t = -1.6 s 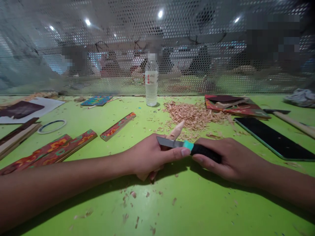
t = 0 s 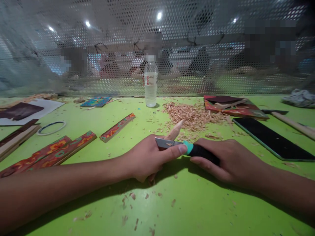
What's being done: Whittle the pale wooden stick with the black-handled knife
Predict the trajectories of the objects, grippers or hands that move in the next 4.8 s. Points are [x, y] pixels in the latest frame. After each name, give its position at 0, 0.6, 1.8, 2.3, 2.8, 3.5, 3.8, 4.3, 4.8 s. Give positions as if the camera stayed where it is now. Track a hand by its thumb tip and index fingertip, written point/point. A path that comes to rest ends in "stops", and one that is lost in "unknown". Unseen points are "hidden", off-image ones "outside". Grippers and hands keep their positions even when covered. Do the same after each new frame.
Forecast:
left hand: [190, 152]/[169, 160] [188, 144]/[180, 150] [188, 147]/[168, 159] [189, 147]/[166, 160] [189, 145]/[170, 159] [190, 145]/[167, 161] [190, 146]/[168, 160] [189, 145]/[166, 158] [189, 142]/[171, 155]

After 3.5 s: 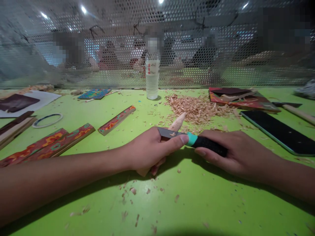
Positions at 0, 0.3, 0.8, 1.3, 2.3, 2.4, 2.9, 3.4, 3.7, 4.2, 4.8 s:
pale wooden stick: [173, 128] [173, 127] [173, 126] [173, 124] [164, 127] [164, 128] [174, 124] [164, 132] [164, 128] [165, 124] [174, 123]
black-handled knife with teal collar: [194, 140] [194, 141] [193, 139] [193, 138] [195, 131] [195, 131] [194, 139] [193, 136] [191, 133] [196, 125] [192, 137]
left hand: [196, 138]/[169, 155] [196, 138]/[170, 153] [194, 137]/[169, 152] [195, 134]/[174, 148] [186, 122]/[162, 142] [187, 124]/[163, 144] [192, 139]/[174, 152] [188, 130]/[169, 146] [187, 120]/[165, 142] [184, 122]/[162, 142] [193, 133]/[192, 133]
right hand: [196, 152]/[200, 151] [195, 152]/[200, 150] [195, 150]/[200, 150] [196, 150]/[201, 148] [197, 141]/[197, 138] [196, 143]/[197, 140] [194, 150]/[200, 150] [194, 146]/[193, 138] [192, 145]/[196, 141] [195, 138]/[200, 139] [193, 148]/[193, 146]

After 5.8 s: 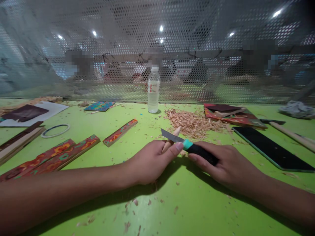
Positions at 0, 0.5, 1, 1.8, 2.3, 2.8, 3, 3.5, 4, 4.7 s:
pale wooden stick: [167, 146] [173, 138] [167, 142] [165, 146] [165, 144] [166, 140] [165, 141] [164, 142] [163, 143] [161, 145]
black-handled knife with teal collar: [190, 147] [189, 151] [192, 145] [191, 149] [190, 148] [196, 134] [193, 141] [194, 141] [189, 148] [190, 150]
left hand: [185, 146]/[170, 162] [188, 149]/[186, 153] [183, 143]/[167, 156] [189, 150]/[175, 158] [186, 146]/[165, 155] [180, 139]/[163, 153] [180, 141]/[163, 154] [186, 146]/[168, 155] [183, 144]/[165, 153] [188, 151]/[171, 151]
right hand: [191, 156]/[189, 153] [190, 161]/[188, 156] [193, 154]/[195, 154] [192, 159]/[191, 153] [191, 158]/[198, 159] [193, 148]/[199, 151] [192, 151]/[198, 153] [192, 151]/[198, 156] [189, 158]/[192, 156] [191, 160]/[193, 159]

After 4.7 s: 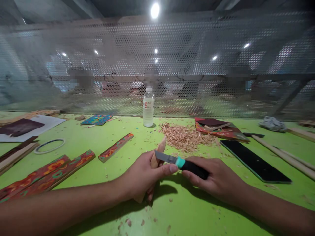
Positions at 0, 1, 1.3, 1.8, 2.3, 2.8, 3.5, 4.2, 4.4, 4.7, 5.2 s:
pale wooden stick: [156, 161] [157, 155] [156, 155] [157, 157] [157, 152] [156, 159] [157, 153] [160, 150] [161, 150] [157, 158] [159, 154]
black-handled knife with teal collar: [183, 165] [187, 148] [187, 154] [181, 161] [185, 148] [181, 162] [180, 154] [180, 163] [180, 163] [181, 162] [183, 146]
left hand: [179, 166]/[165, 166] [172, 155]/[158, 168] [174, 157]/[161, 168] [176, 154]/[160, 168] [172, 148]/[160, 166] [180, 163]/[168, 163] [174, 150]/[160, 166] [179, 159]/[164, 166] [179, 160]/[163, 169] [178, 155]/[161, 168] [174, 148]/[162, 167]
right hand: [184, 174]/[186, 173] [184, 158]/[189, 165] [185, 162]/[190, 169] [181, 170]/[188, 171] [182, 156]/[184, 161] [180, 172]/[189, 177] [180, 161]/[184, 164] [179, 171]/[184, 174] [180, 173]/[184, 173] [181, 171]/[184, 170] [181, 157]/[183, 162]

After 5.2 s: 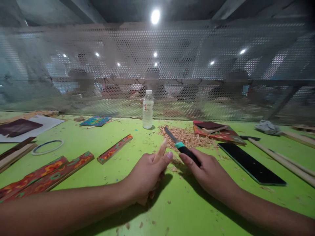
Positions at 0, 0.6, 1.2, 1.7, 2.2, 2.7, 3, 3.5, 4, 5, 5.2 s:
pale wooden stick: [158, 155] [165, 164] [169, 170] [157, 166] [157, 158] [155, 159] [155, 157] [156, 157] [157, 160] [156, 157] [158, 156]
black-handled knife with teal collar: [182, 148] [186, 155] [187, 159] [189, 155] [182, 159] [179, 162] [178, 161] [182, 154] [181, 163] [179, 160] [185, 154]
left hand: [173, 150]/[161, 169] [181, 169]/[173, 174] [184, 177]/[172, 182] [174, 164]/[171, 168] [175, 159]/[163, 165] [173, 157]/[165, 165] [171, 156]/[160, 167] [171, 155]/[167, 158] [179, 163]/[171, 166] [168, 153]/[160, 166] [170, 154]/[164, 166]
right hand: [180, 159]/[182, 164] [179, 168]/[181, 163] [185, 173]/[182, 167] [183, 166]/[185, 166] [181, 166]/[180, 167] [181, 171]/[176, 163] [178, 169]/[176, 165] [181, 160]/[180, 161] [181, 172]/[179, 170] [180, 168]/[179, 167] [184, 161]/[183, 163]

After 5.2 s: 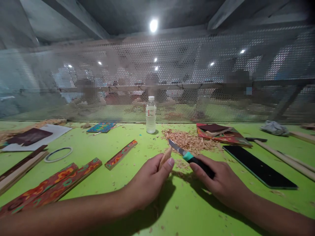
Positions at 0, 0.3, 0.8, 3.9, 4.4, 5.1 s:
pale wooden stick: [163, 161] [163, 165] [162, 162] [161, 158] [165, 159] [163, 171]
black-handled knife with teal collar: [190, 159] [189, 167] [187, 164] [184, 177] [183, 173] [188, 165]
left hand: [175, 159]/[170, 171] [180, 163]/[178, 169] [175, 158]/[166, 173] [174, 157]/[163, 172] [179, 163]/[166, 172] [183, 178]/[173, 172]
right hand: [190, 166]/[189, 167] [189, 174]/[188, 175] [187, 171]/[184, 167] [195, 210]/[191, 193] [185, 179]/[188, 180] [190, 170]/[184, 168]

